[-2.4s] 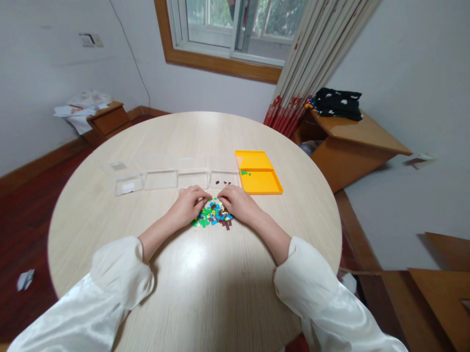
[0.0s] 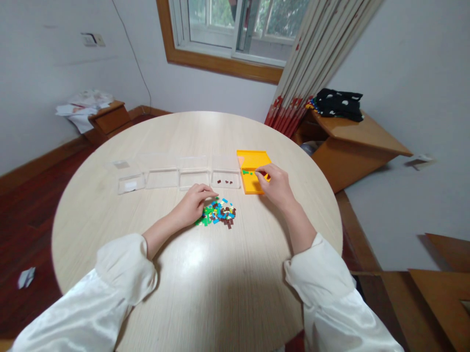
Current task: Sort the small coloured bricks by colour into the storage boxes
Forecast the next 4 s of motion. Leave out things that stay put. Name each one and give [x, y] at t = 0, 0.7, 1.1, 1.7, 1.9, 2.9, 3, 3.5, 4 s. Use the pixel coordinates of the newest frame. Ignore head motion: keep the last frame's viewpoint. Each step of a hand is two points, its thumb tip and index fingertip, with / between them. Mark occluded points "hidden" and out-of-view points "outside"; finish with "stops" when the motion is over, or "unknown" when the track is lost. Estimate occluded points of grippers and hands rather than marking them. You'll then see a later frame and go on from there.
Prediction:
small green brick: [256, 172] [249, 181] stops
small green brick: hidden hidden hidden hidden hidden [214, 195] [214, 195] [244, 172] [253, 189]
left hand: [201, 201]/[218, 199] [208, 200]/[216, 201] [208, 200]/[211, 204] [206, 201]/[209, 204] [205, 201]/[209, 204] [218, 198]/[211, 197] [218, 198]/[211, 197] [207, 191]/[208, 196] [194, 199]/[194, 203]
right hand: [257, 174]/[253, 176] [255, 179]/[249, 172] [254, 179]/[248, 171] [253, 179]/[246, 177] [250, 181]/[244, 181] [215, 200]/[210, 198] [215, 199]/[211, 200] [248, 177]/[244, 178] [256, 178]/[252, 175]

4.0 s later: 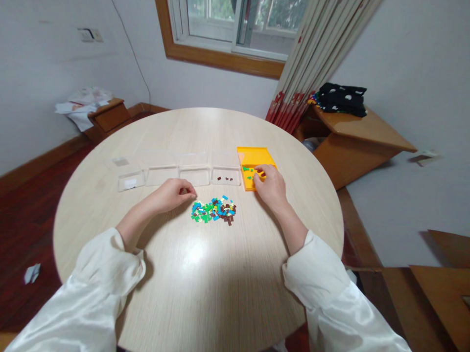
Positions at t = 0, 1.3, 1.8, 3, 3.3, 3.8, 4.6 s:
small green brick: hidden hidden [209, 196] [249, 171] hidden hidden hidden
left hand: [194, 196]/[194, 200] [196, 197]/[194, 200] [210, 198]/[207, 197] [206, 200]/[219, 201] [204, 197]/[213, 201] [204, 199]/[213, 199] [202, 200]/[210, 201]
right hand: [257, 174]/[253, 172] [249, 175]/[242, 172] [214, 200]/[210, 198] [252, 175]/[246, 170] [251, 175]/[245, 171] [248, 177]/[242, 173] [245, 178]/[238, 176]

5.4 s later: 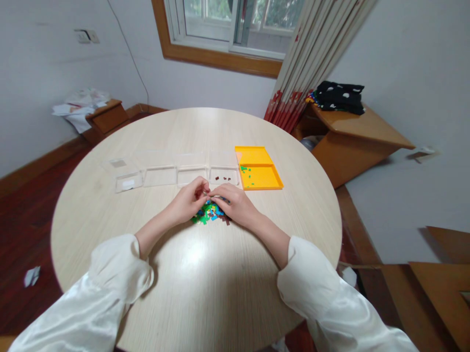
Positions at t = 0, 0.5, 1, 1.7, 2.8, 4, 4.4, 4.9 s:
small green brick: [208, 197] [241, 173] hidden hidden hidden hidden hidden hidden
small green brick: hidden hidden hidden [215, 200] [255, 169] hidden hidden hidden
small green brick: hidden hidden hidden hidden hidden hidden [213, 197] [254, 170]
left hand: [209, 197]/[207, 194] [205, 198]/[208, 201] [213, 207]/[219, 208] [213, 200]/[214, 203] [205, 193]/[204, 199] [208, 197]/[208, 201] [211, 196]/[211, 200] [205, 192]/[196, 202]
right hand: [211, 198]/[207, 199] [244, 177]/[239, 179] [250, 176]/[244, 175] [225, 191]/[220, 191] [258, 173]/[253, 172] [234, 184]/[227, 184] [215, 199]/[211, 200] [256, 172]/[253, 174]

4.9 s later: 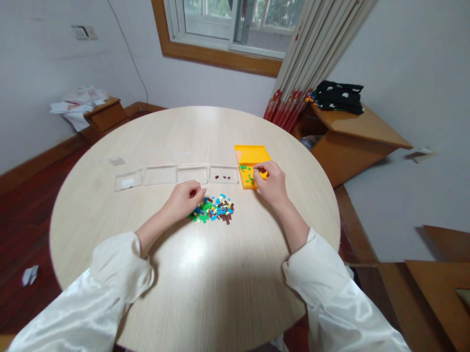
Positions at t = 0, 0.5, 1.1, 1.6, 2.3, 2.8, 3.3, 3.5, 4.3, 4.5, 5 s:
small green brick: hidden hidden hidden [213, 198] [220, 189] [245, 176] hidden hidden hidden hidden hidden
left hand: [204, 191]/[195, 201] [207, 208]/[206, 207] [205, 204]/[206, 209] [209, 198]/[210, 200] [207, 193]/[206, 196] [201, 202]/[201, 205] [204, 204]/[202, 206] stops
right hand: [256, 171]/[252, 173] [253, 173]/[249, 175] [229, 188]/[224, 190] [213, 197]/[212, 202] [222, 191]/[223, 195] [248, 175]/[248, 178] [248, 179]/[246, 180] [246, 180]/[243, 181] [243, 180]/[239, 182] [238, 182]/[234, 184] [212, 209]/[205, 208]

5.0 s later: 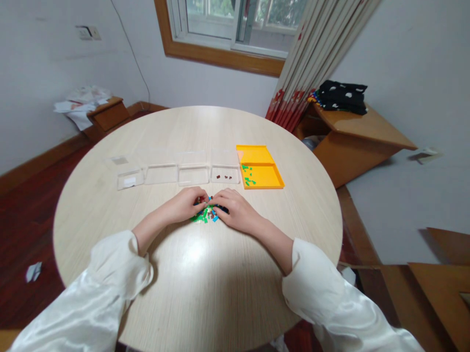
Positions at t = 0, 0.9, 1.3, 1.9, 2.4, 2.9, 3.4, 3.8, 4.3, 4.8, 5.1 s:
small green brick: hidden [213, 203] [216, 198] [250, 171] hidden hidden hidden hidden hidden hidden hidden
left hand: [207, 204]/[207, 207] [204, 204]/[205, 207] [204, 202]/[207, 205] [202, 202]/[205, 205] [192, 201]/[204, 207] [197, 203]/[204, 205] [197, 202]/[202, 206] [198, 203]/[203, 205] [201, 206]/[204, 210] [211, 197]/[206, 197] [214, 200]/[207, 199]
right hand: [214, 209]/[206, 208] [215, 205]/[211, 209] [219, 198]/[215, 201] [253, 173]/[249, 175] [256, 173]/[252, 176] [254, 175]/[249, 177] [250, 177]/[246, 179] [249, 178]/[244, 180] [247, 179]/[242, 180] [221, 195]/[215, 194] [212, 201]/[208, 201]

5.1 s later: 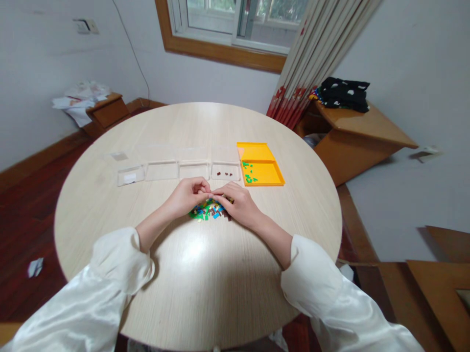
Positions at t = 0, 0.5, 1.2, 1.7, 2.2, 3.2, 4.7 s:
small green brick: [211, 195] [231, 179] [257, 168] hidden hidden hidden hidden
long green brick: hidden hidden hidden [212, 207] [214, 197] [242, 171] [249, 177]
left hand: [214, 197]/[207, 195] [212, 200]/[212, 199] [209, 213]/[209, 210] [211, 210]/[205, 209] [211, 198]/[208, 199] [210, 196]/[207, 197] [208, 191]/[201, 199]
right hand: [212, 197]/[208, 198] [234, 180]/[228, 182] [259, 170]/[253, 167] [240, 179]/[232, 178] [216, 199]/[212, 194] [244, 173]/[240, 173] [252, 173]/[248, 174]

